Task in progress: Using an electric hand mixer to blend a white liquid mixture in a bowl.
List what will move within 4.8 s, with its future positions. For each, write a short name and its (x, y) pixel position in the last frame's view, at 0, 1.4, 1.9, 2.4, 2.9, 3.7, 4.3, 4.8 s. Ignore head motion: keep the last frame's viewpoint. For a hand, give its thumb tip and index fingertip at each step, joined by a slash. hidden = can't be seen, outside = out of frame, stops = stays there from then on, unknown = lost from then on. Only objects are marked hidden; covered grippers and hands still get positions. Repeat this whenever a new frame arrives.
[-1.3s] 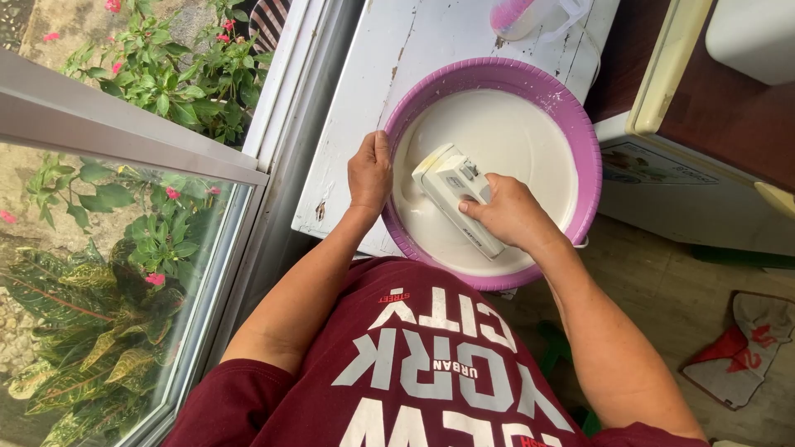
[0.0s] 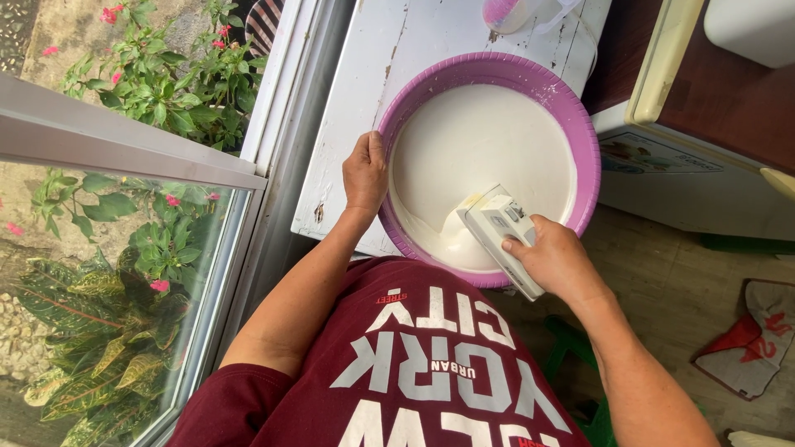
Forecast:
white electric hand mixer: (502, 236) (498, 140) (517, 186) (534, 233) (536, 187) (541, 139) (563, 207) (546, 240)
right hand: (505, 248)/(518, 242) (496, 146)/(515, 144) (513, 192)/(531, 189) (530, 240)/(546, 235) (536, 192)/(553, 187) (540, 146)/(561, 141) (564, 206)/(571, 205) (549, 244)/(553, 240)

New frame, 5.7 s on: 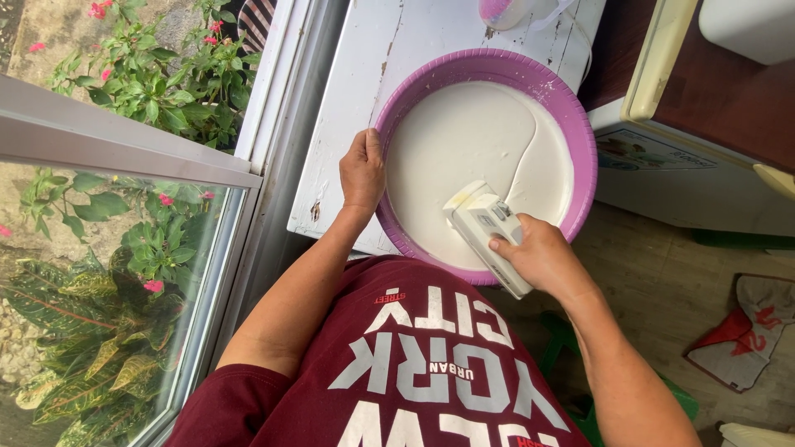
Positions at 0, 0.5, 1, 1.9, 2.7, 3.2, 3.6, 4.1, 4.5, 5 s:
white electric hand mixer: (489, 235) (454, 195) (453, 158) (509, 134) (550, 157) (567, 182) (564, 208) (550, 237) (533, 248) (497, 239)
left hand: (369, 135)/(382, 138) (370, 135)/(383, 139) (369, 134)/(383, 140) (370, 134)/(383, 140) (371, 135)/(384, 139) (371, 132)/(381, 155) (371, 132)/(381, 153) (371, 132)/(383, 152) (370, 135)/(382, 138) (369, 135)/(382, 138)
right hand: (490, 250)/(502, 240) (460, 210)/(475, 203) (460, 169)/(476, 166) (510, 141)/(526, 135) (550, 162)/(567, 155) (566, 183)/(576, 180) (565, 211)/(572, 208) (556, 241)/(556, 236) (534, 260)/(546, 246) (499, 254)/(508, 244)

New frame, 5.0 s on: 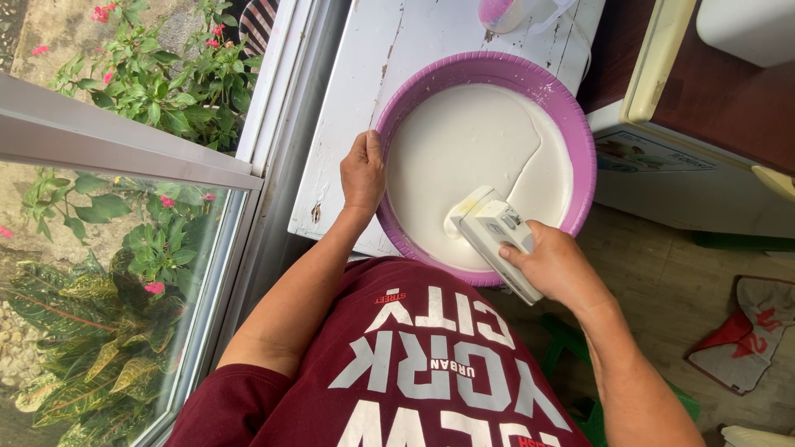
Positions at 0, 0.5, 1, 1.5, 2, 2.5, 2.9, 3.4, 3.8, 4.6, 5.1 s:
white electric hand mixer: (497, 240) (464, 225) (447, 201) (442, 173) (454, 149) (483, 131) (501, 127) (526, 132) (547, 147) (572, 188) (574, 218)
left hand: (370, 136)/(383, 139) (369, 137)/(383, 140) (370, 136)/(383, 141) (370, 136)/(383, 142) (370, 136)/(383, 143) (371, 137)/(384, 144) (371, 137)/(385, 145) (369, 137)/(384, 143) (370, 137)/(383, 142) (371, 133)/(379, 158) (371, 134)/(379, 158)
right hand: (500, 254)/(508, 244) (472, 241)/(481, 229) (454, 212)/(468, 205) (450, 185)/(467, 180) (459, 159)/(477, 154) (480, 136)/(501, 132) (497, 130)/(512, 124) (525, 134)/(542, 129) (546, 149)/(562, 144) (573, 189)/(583, 186) (576, 221)/(584, 217)

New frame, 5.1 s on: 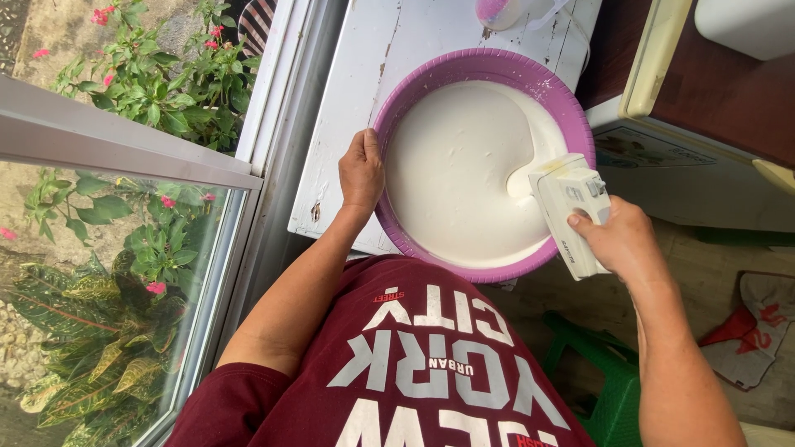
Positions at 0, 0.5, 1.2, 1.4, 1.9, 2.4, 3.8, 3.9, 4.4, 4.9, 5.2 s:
white electric hand mixer: (573, 214) (554, 245) (509, 255) (489, 247) (451, 207) (448, 161) (545, 165) (547, 173) (530, 212) (482, 207) (469, 173)
left hand: (368, 132)/(377, 156) (368, 132)/(377, 157) (367, 136)/(380, 140) stops
right hand: (574, 217)/(583, 212) (557, 249)/(561, 244) (506, 268)/(519, 257) (487, 263)/(500, 252) (452, 221)/(469, 212) (453, 171)/(472, 167) (544, 171)/(562, 166) (547, 176)/(564, 174) (531, 220)/(546, 211) (482, 220)/(496, 212) (473, 184)/(490, 179)

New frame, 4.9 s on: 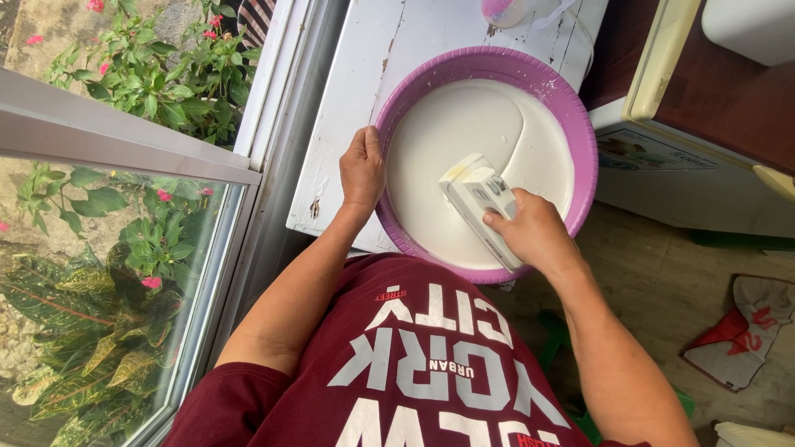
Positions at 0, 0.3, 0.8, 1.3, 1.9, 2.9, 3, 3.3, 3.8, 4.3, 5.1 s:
white electric hand mixer: (484, 207) (472, 173) (491, 140) (532, 154) (532, 211) (460, 146) (468, 138) (499, 129) (552, 154) (563, 217) (464, 215)
right hand: (484, 221)/(499, 213) (476, 184)/(493, 180) (491, 148)/(512, 147) (532, 157)/(549, 154) (532, 222)/(547, 214) (463, 155)/(483, 153) (467, 146)/(489, 145) (500, 131)/(520, 128) (553, 157)/(570, 150) (565, 220)/(568, 211) (466, 229)/(479, 218)

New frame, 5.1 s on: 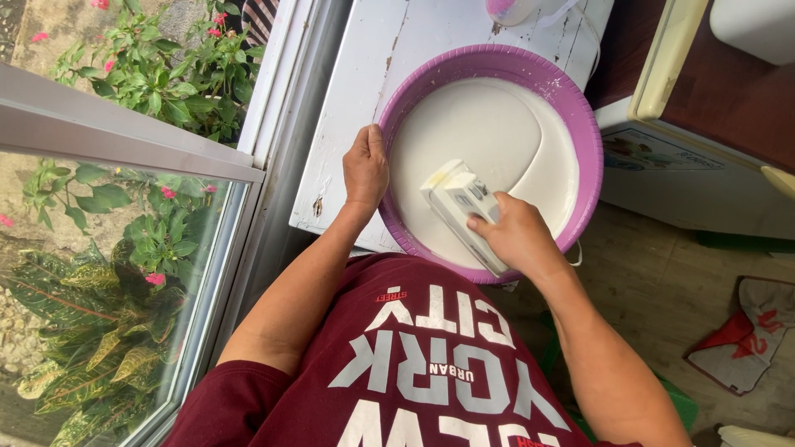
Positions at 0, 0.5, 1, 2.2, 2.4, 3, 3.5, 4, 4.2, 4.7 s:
white electric hand mixer: (467, 214) (460, 151) (506, 127) (560, 210) (548, 228) (494, 232) (455, 167) (503, 131) (523, 134) (562, 158)
right hand: (469, 229)/(483, 218) (463, 156)/(481, 154) (505, 133)/(525, 129) (560, 216)/(575, 210) (546, 234)/(560, 227) (493, 246)/(504, 235) (456, 176)/(477, 173) (503, 137)/(522, 135) (525, 139)/(540, 133) (559, 163)/(576, 158)

